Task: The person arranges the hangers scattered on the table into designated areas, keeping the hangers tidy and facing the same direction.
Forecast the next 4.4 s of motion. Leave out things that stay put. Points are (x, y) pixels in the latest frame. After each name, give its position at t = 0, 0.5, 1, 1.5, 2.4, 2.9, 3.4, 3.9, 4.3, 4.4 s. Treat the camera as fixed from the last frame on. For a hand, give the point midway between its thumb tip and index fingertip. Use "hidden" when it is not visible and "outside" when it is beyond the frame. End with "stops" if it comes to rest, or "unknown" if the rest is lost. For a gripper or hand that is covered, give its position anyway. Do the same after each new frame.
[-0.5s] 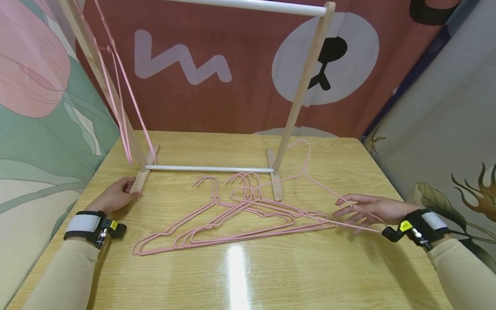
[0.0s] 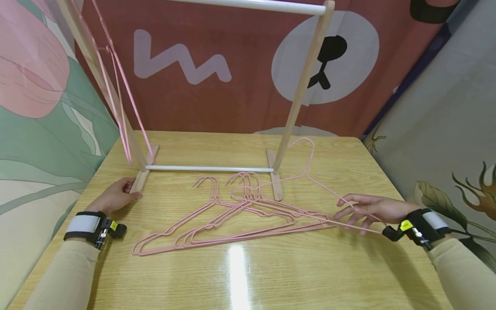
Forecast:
pink wire hanger: (305, 195) (307, 199) (307, 199) (305, 198) (278, 170) (264, 154) (233, 129) (196, 102) (188, 80) (185, 75)
right hand: (349, 209) (349, 212) (351, 218) (351, 217) (320, 197) (302, 183) (278, 166) (245, 150) (230, 129) (229, 125)

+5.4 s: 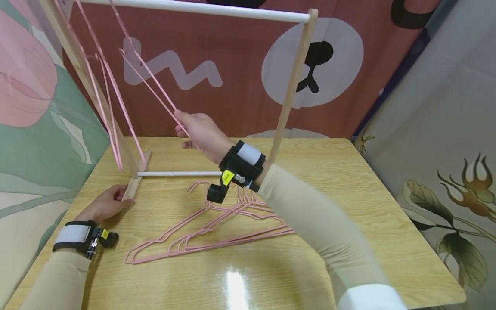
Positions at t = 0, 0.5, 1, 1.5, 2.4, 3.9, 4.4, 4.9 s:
pink wire hanger: hidden (149, 84) (148, 84) (139, 92) stops

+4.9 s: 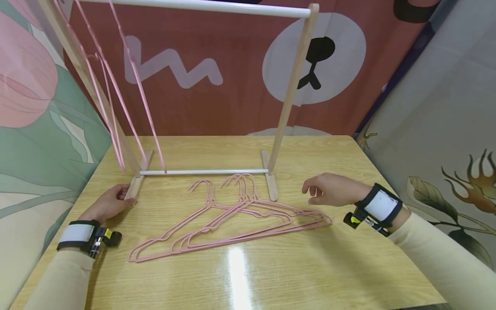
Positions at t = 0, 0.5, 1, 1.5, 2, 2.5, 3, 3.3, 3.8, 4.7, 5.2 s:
right hand: (308, 201) (305, 206) (303, 211) stops

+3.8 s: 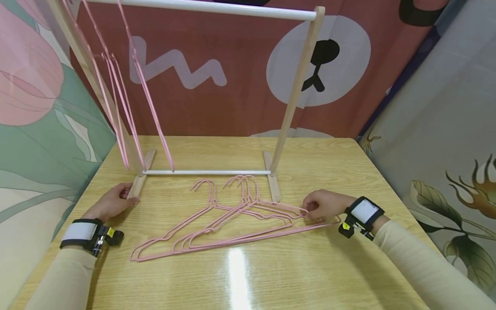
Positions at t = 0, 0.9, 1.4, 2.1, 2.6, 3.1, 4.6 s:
pink wire hanger: (257, 219) (258, 218) (259, 217) (260, 216) (261, 213) (261, 212) (257, 140)
right hand: (309, 218) (306, 217) (307, 215) (309, 213) (312, 209) (313, 208) (298, 173)

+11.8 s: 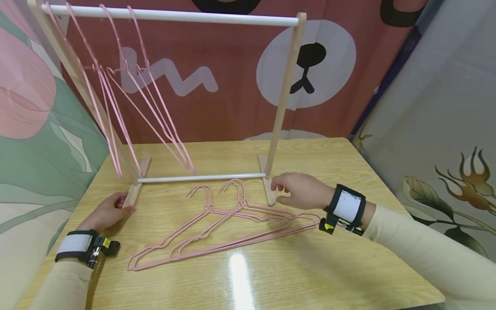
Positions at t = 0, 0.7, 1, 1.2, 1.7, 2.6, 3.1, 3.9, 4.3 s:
right hand: (277, 197) (290, 207) (292, 209) (293, 211) (295, 216) (296, 217) (296, 217) (299, 212) (299, 207)

